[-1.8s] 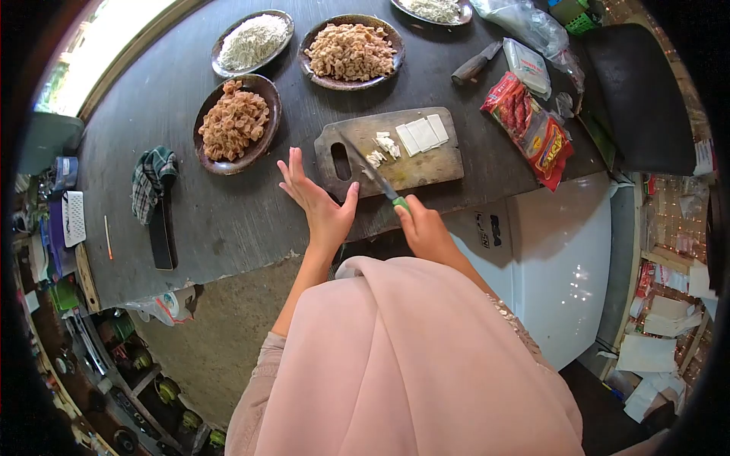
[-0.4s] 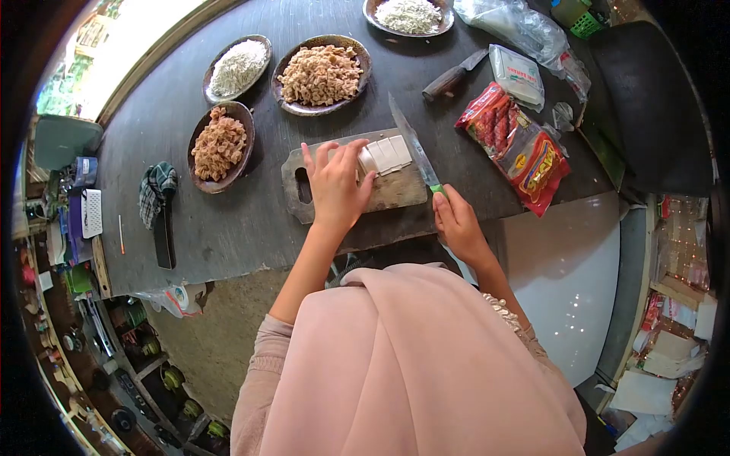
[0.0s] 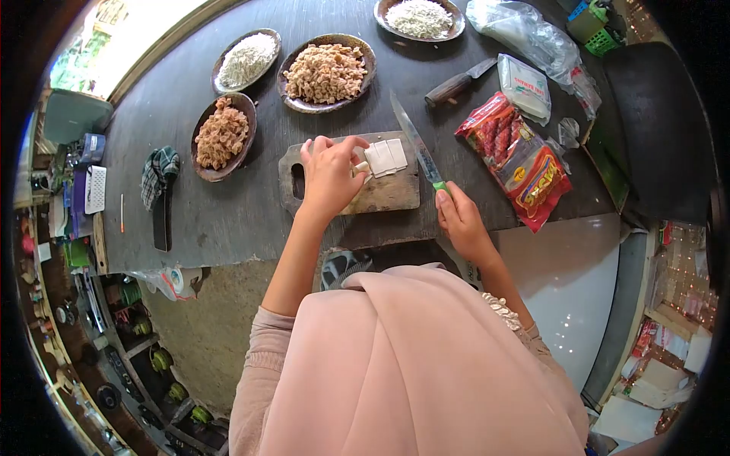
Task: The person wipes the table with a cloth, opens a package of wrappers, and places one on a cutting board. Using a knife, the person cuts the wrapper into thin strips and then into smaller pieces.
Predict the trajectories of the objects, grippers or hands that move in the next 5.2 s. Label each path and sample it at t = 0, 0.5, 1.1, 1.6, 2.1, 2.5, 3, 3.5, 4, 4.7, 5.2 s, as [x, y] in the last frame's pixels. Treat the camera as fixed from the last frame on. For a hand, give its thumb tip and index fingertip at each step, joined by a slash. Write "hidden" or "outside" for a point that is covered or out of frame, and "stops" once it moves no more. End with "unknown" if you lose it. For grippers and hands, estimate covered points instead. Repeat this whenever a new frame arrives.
green-handled knife: [423, 154] [389, 138] [369, 136] [354, 196] [349, 194] [368, 184] [365, 151] [349, 156] [353, 157] [397, 194] [394, 202]
narrow white wrapper piece: [362, 163] [365, 194] [359, 200] [277, 193] [272, 188] [298, 192] [337, 208] [361, 197] [370, 195] stops
left hand: [362, 174]/[363, 145] [373, 200]/[350, 162] [362, 207]/[350, 176] [276, 205]/[263, 195] [270, 198]/[258, 187] [295, 200]/[286, 189] [334, 217]/[324, 200] [348, 202]/[345, 195] [358, 201]/[355, 196] [366, 199]/[362, 193] [373, 200]/[372, 195]
right hand: [437, 194]/[437, 206] [385, 197]/[384, 196] [371, 195]/[373, 194] [372, 210]/[380, 203] [382, 218]/[392, 215] [395, 212]/[401, 210] [374, 203]/[377, 195] [379, 194]/[382, 187] [382, 196]/[388, 187] [421, 231]/[424, 232] [412, 236]/[416, 235]

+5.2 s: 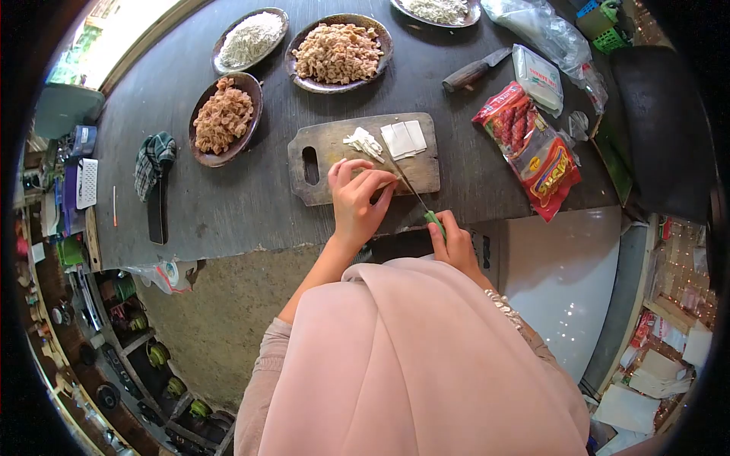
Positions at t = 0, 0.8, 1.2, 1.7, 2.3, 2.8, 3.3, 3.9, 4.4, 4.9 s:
green-handled knife: [412, 188] [380, 176] [373, 185] [371, 183] [365, 183] [360, 183] [356, 182] [352, 178] stops
narrow white wrapper piece: [390, 178] [333, 177] [331, 179] stops
left hand: [392, 186]/[391, 180] [339, 182]/[332, 170] [337, 184]/[326, 163] [324, 186]/[288, 159] [328, 176]/[286, 146] [334, 177]/[289, 143] [334, 176]/[286, 143] unknown
right hand: [430, 224]/[433, 223] [412, 208]/[414, 205] [402, 212]/[409, 210] [399, 213]/[405, 212] [392, 215]/[403, 217] [384, 216]/[397, 216] [381, 212]/[393, 213] [373, 208]/[388, 208] stops

